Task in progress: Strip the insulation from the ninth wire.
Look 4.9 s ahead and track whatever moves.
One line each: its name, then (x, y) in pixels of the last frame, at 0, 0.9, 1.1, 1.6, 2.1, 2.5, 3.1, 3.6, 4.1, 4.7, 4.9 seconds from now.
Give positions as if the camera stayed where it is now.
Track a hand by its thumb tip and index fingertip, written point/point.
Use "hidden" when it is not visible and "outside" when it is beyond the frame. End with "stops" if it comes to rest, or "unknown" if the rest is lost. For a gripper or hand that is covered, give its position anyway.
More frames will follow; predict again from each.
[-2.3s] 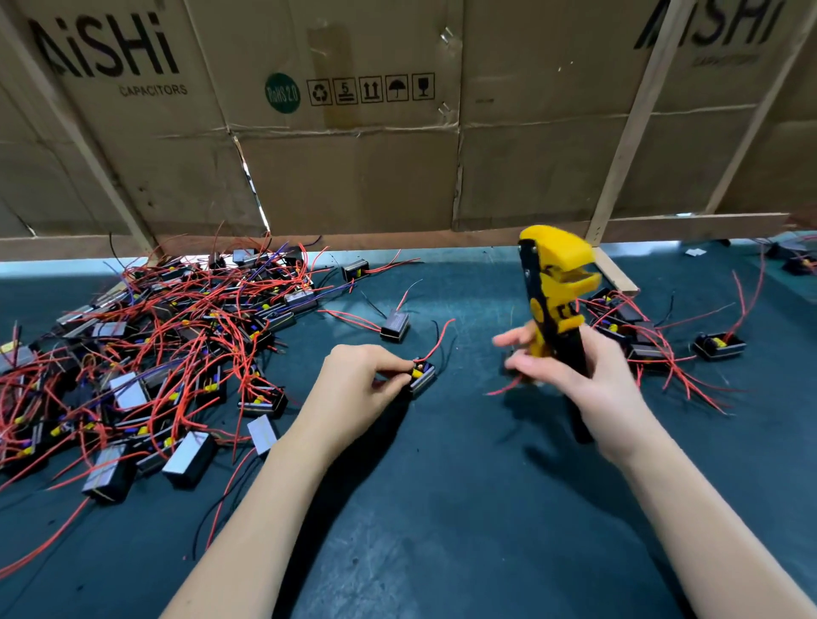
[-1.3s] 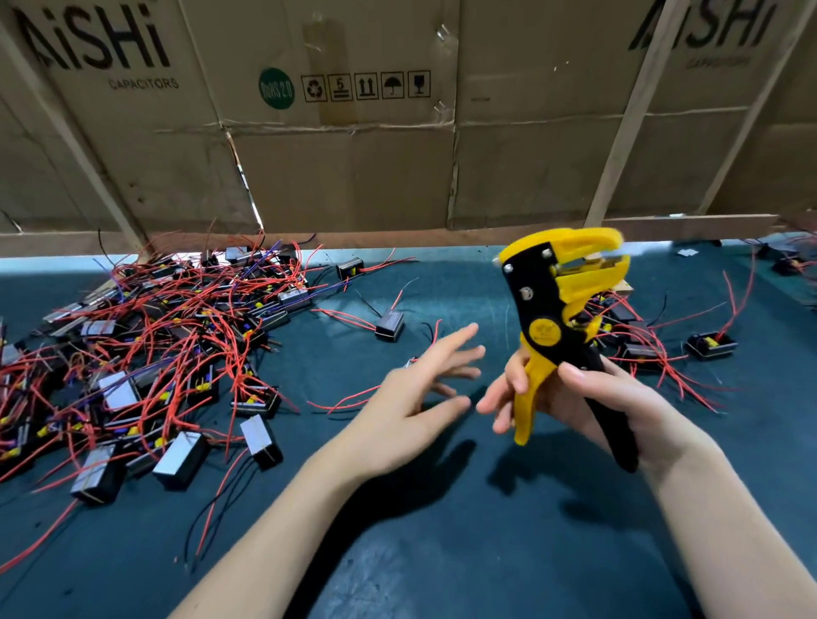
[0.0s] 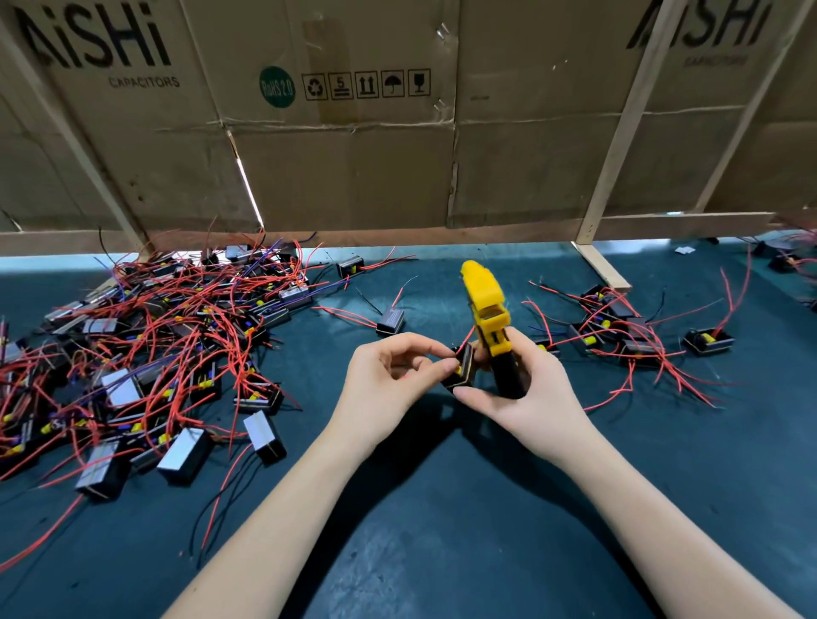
yellow and black wire stripper: (492, 322) (495, 333) (494, 326) (501, 327) (509, 334) (508, 333) (501, 336) (499, 333) (513, 328) (497, 336) (497, 335)
small black module with red wires: (461, 366) (453, 373) (402, 396) (402, 405) (393, 416) (397, 435) (403, 432) (401, 433) (397, 423) (408, 424) (409, 426)
left hand: (451, 362)/(453, 359) (438, 378)/(454, 372) (383, 379)/(401, 383) (403, 380)/(414, 375) (398, 367)/(405, 371) (420, 366)/(417, 377) (418, 364)/(419, 374) (417, 368)/(416, 380) (420, 368)/(413, 366) (422, 363)/(413, 374) (422, 367)/(413, 378)
right hand: (453, 392)/(474, 361) (447, 402)/(463, 370) (461, 380)/(474, 364) (492, 360)/(516, 346) (510, 362)/(548, 355) (509, 361)/(557, 355) (506, 366)/(549, 353) (510, 362)/(546, 361) (520, 358)/(564, 350) (505, 367)/(543, 348) (506, 365)/(545, 350)

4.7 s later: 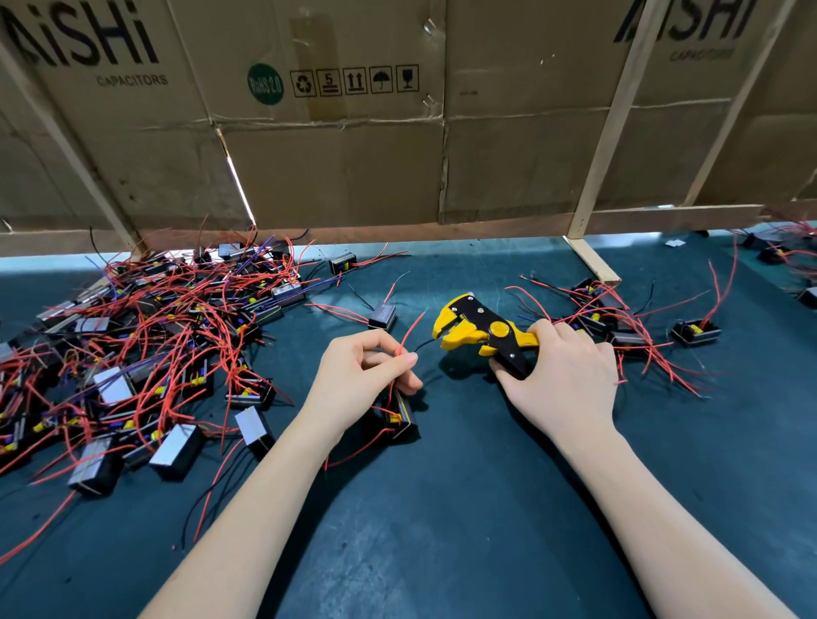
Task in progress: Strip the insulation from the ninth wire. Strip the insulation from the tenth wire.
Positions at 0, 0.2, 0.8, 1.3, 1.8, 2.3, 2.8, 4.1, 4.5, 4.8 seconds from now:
yellow and black wire stripper: (488, 329) (487, 328) (485, 330) (480, 334) (505, 316) (528, 293) (470, 338) (663, 311) (498, 312) (537, 296)
small black module with red wires: (398, 417) (399, 419) (406, 425) (404, 427) (400, 421) (511, 350) hidden hidden hidden hidden
small black module with red wires: hidden hidden hidden hidden hidden hidden hidden (391, 379) (407, 398) (415, 397)
left hand: (412, 357)/(403, 368) (412, 360)/(403, 371) (412, 362)/(406, 375) (413, 363)/(405, 377) (401, 362)/(386, 378) (363, 345)/(369, 318) (303, 371)/(305, 351) (376, 343)/(376, 336) (411, 363)/(416, 345) (384, 348)/(390, 347)
right hand: (495, 360)/(533, 341) (497, 358)/(535, 342) (495, 359)/(532, 340) (493, 360)/(525, 356) (504, 344)/(546, 337) (516, 320)/(552, 314) (463, 371)/(497, 368) (566, 300)/(572, 290) (470, 340)/(474, 331) (502, 320)/(505, 321)

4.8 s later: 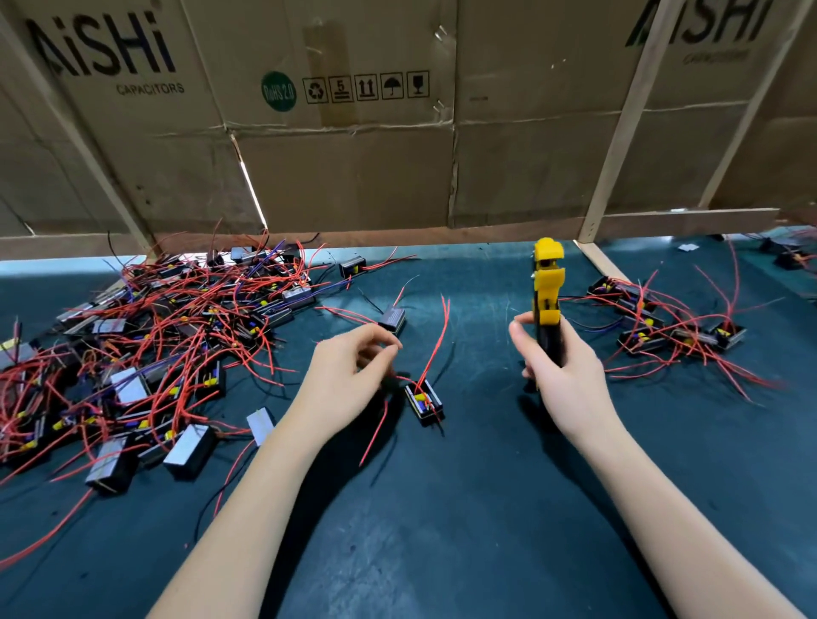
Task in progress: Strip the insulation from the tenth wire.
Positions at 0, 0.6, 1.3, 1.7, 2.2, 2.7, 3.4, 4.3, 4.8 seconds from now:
yellow and black wire stripper: (548, 301) (536, 303) (560, 303) (544, 307) (494, 338) (488, 346) (489, 347) (483, 349) (496, 343)
small black module with red wires: (424, 401) (424, 401) (442, 406) (414, 370) (422, 398) (430, 409) (421, 396) (419, 399) (414, 395)
left hand: (393, 351)/(400, 351) (381, 358)/(397, 340) (445, 387)/(448, 384) (413, 347)/(418, 353) (426, 365)/(430, 371) (438, 385)/(435, 393) (421, 378)/(429, 383) (419, 381)/(427, 386) (406, 376)/(415, 376)
right hand: (512, 324)/(514, 326) (502, 331)/(516, 343) (524, 317)/(521, 348) (509, 331)/(523, 360) (502, 368)/(542, 350) (498, 374)/(538, 355) (505, 379)/(543, 357) (494, 375)/(537, 378) (506, 373)/(546, 350)

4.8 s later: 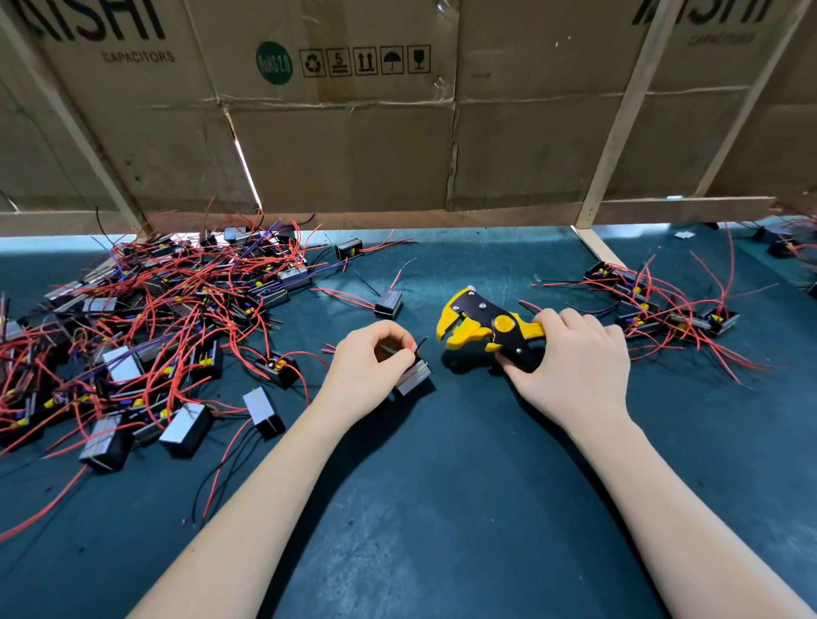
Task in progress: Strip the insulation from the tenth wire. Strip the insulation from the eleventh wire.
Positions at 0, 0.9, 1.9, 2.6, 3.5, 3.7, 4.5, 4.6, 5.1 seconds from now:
yellow and black wire stripper: (493, 325) (480, 329) (532, 290) (460, 342) (548, 287) (530, 289) (504, 307) (504, 308) (496, 314)
small black module with red wires: (411, 375) (414, 379) (636, 348) stops
small black module with red and black wires: (280, 370) (280, 370) (280, 370) (320, 348) (434, 382) (428, 395) (384, 346) stops
left hand: (403, 358)/(412, 357) (424, 354)/(419, 362) (433, 352)/(441, 305) (342, 347)/(344, 349) (435, 367)/(433, 335) (433, 355)/(434, 340) (430, 332)/(435, 344) (428, 329)/(434, 341) (425, 331)/(428, 347)
right hand: (502, 355)/(543, 333) (489, 357)/(528, 344) (527, 314)/(566, 310) (458, 380)/(473, 350) (514, 306)/(506, 305) (506, 314)/(489, 308) (516, 343)/(559, 325) (517, 344)/(559, 325) (509, 343)/(550, 331)

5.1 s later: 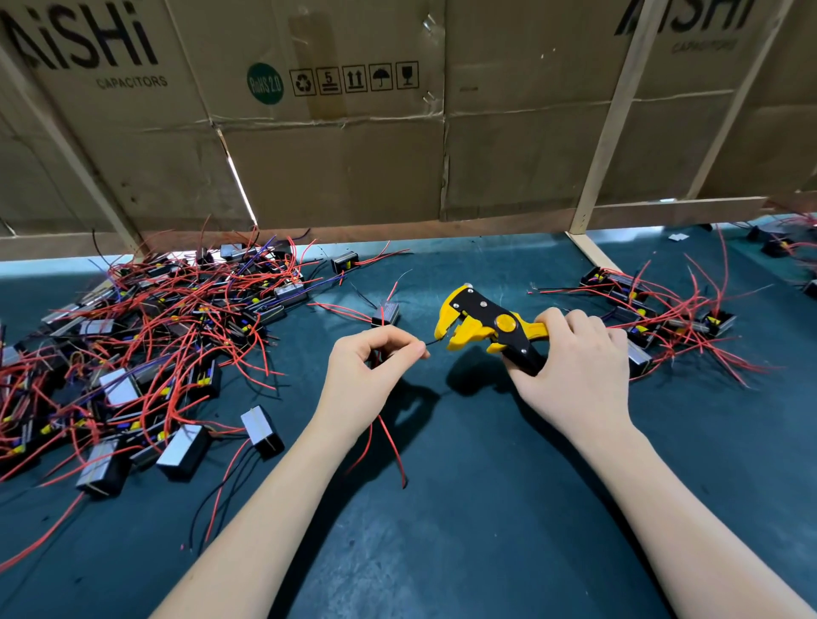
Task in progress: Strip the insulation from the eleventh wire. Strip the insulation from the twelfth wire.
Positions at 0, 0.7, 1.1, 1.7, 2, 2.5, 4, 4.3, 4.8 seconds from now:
yellow and black wire stripper: (493, 324) (489, 330) (511, 316) (490, 329) (486, 332) (491, 326) (521, 301) stops
small black module with red and black wires: (377, 361) (380, 365) (400, 398) (396, 376) (392, 376) (389, 374) hidden hidden hidden
left hand: (422, 344)/(425, 360) (414, 345)/(428, 364) (387, 351)/(376, 321) (438, 362)/(444, 368) (431, 366)/(437, 373) (429, 368)/(431, 379) (281, 339)/(253, 273) (298, 312)/(272, 252) (407, 368)/(423, 336)
right hand: (506, 352)/(547, 340) (498, 355)/(541, 369) (509, 343)/(552, 344) (503, 355)/(539, 342) (499, 359)/(534, 341) (500, 355)/(544, 368) (522, 323)/(554, 313) stops

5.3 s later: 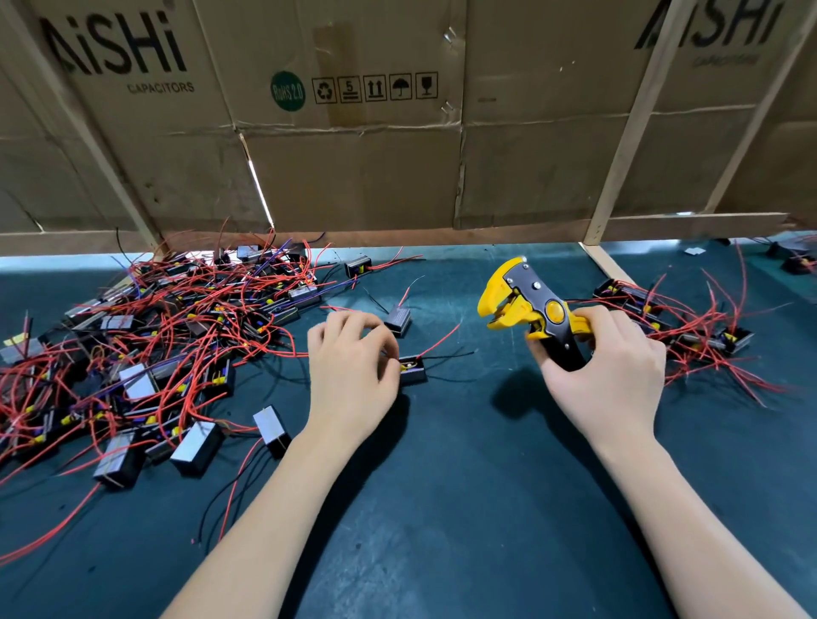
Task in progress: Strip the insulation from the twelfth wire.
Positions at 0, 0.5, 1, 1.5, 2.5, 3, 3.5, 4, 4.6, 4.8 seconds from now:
yellow and black wire stripper: (539, 309) (523, 324) (505, 349) (500, 345) (514, 339) (506, 345) (503, 345) (500, 341) (557, 307) (563, 299)
small black module with red and black wires: (408, 370) (410, 380) (405, 373) (408, 376) (397, 373) (396, 372) (398, 372) (399, 373) (520, 340) (529, 351)
left hand: (385, 361)/(393, 356) (437, 377)/(440, 367) (428, 368)/(429, 373) (429, 375)/(428, 380) (425, 366)/(427, 369) (424, 367)/(427, 369) (424, 367)/(428, 367) (426, 371)/(430, 368) (441, 380)/(466, 319) (396, 346)/(391, 298)
right hand: (539, 331)/(570, 327) (532, 349)/(574, 340) (531, 375)/(563, 355) (519, 371)/(556, 361) (533, 367)/(571, 357) (523, 369)/(559, 363) (514, 372)/(555, 364) (510, 364)/(551, 377) (550, 331)/(592, 336) (553, 321)/(592, 315)

